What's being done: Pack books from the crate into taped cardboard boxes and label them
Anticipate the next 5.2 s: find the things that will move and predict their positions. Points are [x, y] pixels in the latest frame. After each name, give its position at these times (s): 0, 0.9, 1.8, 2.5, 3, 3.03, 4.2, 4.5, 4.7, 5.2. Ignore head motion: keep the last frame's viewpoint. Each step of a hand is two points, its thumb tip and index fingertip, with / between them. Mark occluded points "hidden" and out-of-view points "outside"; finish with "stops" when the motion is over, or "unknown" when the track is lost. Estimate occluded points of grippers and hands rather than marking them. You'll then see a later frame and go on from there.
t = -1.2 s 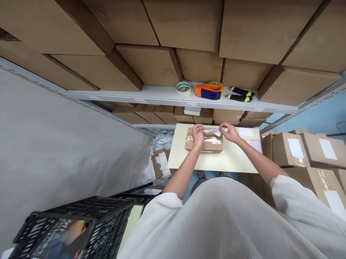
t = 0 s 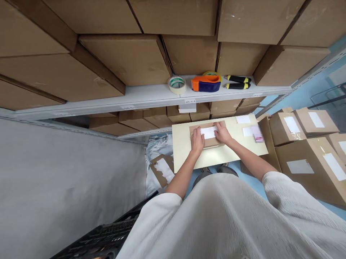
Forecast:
white shipping label: [209, 132] [208, 133] [213, 133] [270, 134] outside outside outside [344, 121] [342, 117] hidden
small taped cardboard box: [209, 135] [209, 135] [211, 135] [250, 132] [308, 119] [310, 118] [318, 112] [313, 113] [311, 110] [314, 115]
left hand: [202, 135]/[202, 128] [208, 142]/[207, 132] [201, 141]/[196, 132] [240, 136]/[237, 125] [303, 130]/[302, 117] [305, 129]/[305, 116] [316, 125]/[326, 110] [311, 126]/[319, 111] [313, 123]/[323, 108] [309, 128]/[322, 117]
right hand: [216, 131]/[213, 124] [208, 142]/[209, 130] [223, 136]/[225, 130] [269, 139]/[270, 131] [336, 129]/outside [337, 128]/outside [344, 123]/outside [340, 127]/outside [339, 123]/outside [337, 127]/[342, 114]

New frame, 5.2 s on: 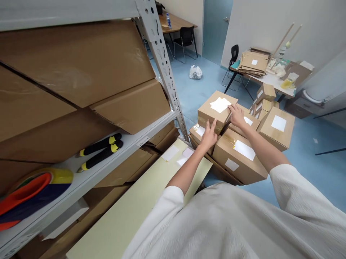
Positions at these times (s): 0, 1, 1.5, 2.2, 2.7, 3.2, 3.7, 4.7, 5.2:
left hand: [215, 133]/[215, 119] [215, 134]/[214, 121] [200, 170]/[195, 158] outside outside unknown
right hand: [230, 116]/[227, 105] [227, 129]/[223, 119] [212, 160]/[206, 152] outside outside unknown

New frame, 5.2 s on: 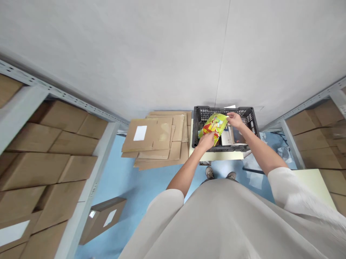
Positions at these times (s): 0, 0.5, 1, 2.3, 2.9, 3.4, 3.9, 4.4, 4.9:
yellow-green picture book: [214, 127] [235, 110] [260, 117] [299, 190] [296, 190] [297, 188] [296, 189] [301, 190] [318, 197]
left hand: [213, 138]/[216, 133] [220, 128]/[223, 126] [265, 130]/[261, 130] [296, 182]/[301, 180] [296, 181]/[300, 180] [297, 188]/[299, 185] [294, 188]/[296, 184] [305, 195]/[305, 192] [322, 206]/[321, 201]
right hand: [224, 119]/[225, 115] [251, 119]/[251, 114] [278, 142]/[280, 135] [312, 207]/[316, 208] [306, 205]/[308, 205] [306, 201]/[304, 201] unknown

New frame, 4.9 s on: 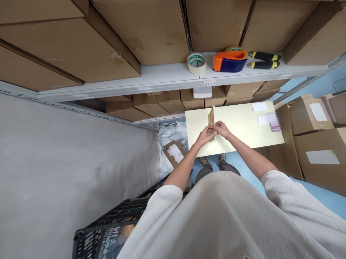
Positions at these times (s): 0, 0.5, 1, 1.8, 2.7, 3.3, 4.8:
yellow-green picture book: [211, 121] [203, 126] [207, 128] [206, 122] [203, 125] [198, 123] [196, 122]
left hand: [216, 132]/[213, 126] [196, 133]/[195, 128] [203, 139]/[202, 131] [202, 127]/[202, 125] [201, 144]/[203, 137] [194, 142]/[197, 135] [232, 137]/[234, 132]
right hand: [212, 126]/[215, 125] [215, 131]/[215, 131] [217, 133]/[218, 132] [204, 134]/[201, 132] [211, 136]/[210, 132] [204, 135]/[204, 131] [263, 67]/[262, 63]

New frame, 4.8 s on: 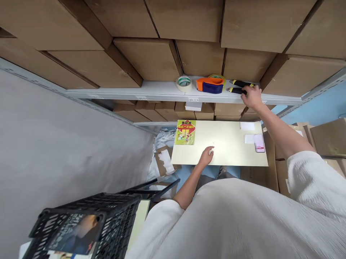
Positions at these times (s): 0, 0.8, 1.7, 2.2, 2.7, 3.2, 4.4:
black and yellow utility knife: [240, 91] [246, 144] [246, 152] stops
orange and blue tape dispenser: [210, 85] [210, 85] [210, 85] [211, 84] [214, 88] [231, 132] [236, 145]
left hand: [212, 152]/[215, 147] [218, 154]/[221, 150] [212, 155]/[216, 151] [204, 153]/[207, 149] [200, 152]/[203, 149] [206, 155]/[210, 152] [202, 155]/[206, 152]
right hand: [240, 94]/[240, 90] [245, 145]/[245, 142] [241, 134]/[240, 130] [214, 91]/[217, 82] [217, 99]/[219, 94] [229, 139]/[231, 139] [229, 147]/[230, 145]

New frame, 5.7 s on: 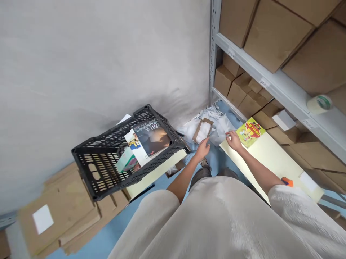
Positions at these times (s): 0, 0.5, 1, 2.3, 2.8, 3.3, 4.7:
white foam wrapping sheet: hidden hidden [189, 131] [189, 131] [188, 131] hidden [210, 122]
left hand: [209, 145]/[210, 138] [203, 132]/[203, 125] [204, 129]/[203, 124] [189, 129]/[187, 127] [188, 130]/[187, 130] unknown
right hand: [228, 136]/[226, 135] [227, 116]/[224, 115] [213, 118]/[211, 116] [204, 120]/[202, 119] [203, 120]/[201, 119] [205, 118]/[203, 118] [223, 109]/[222, 106]

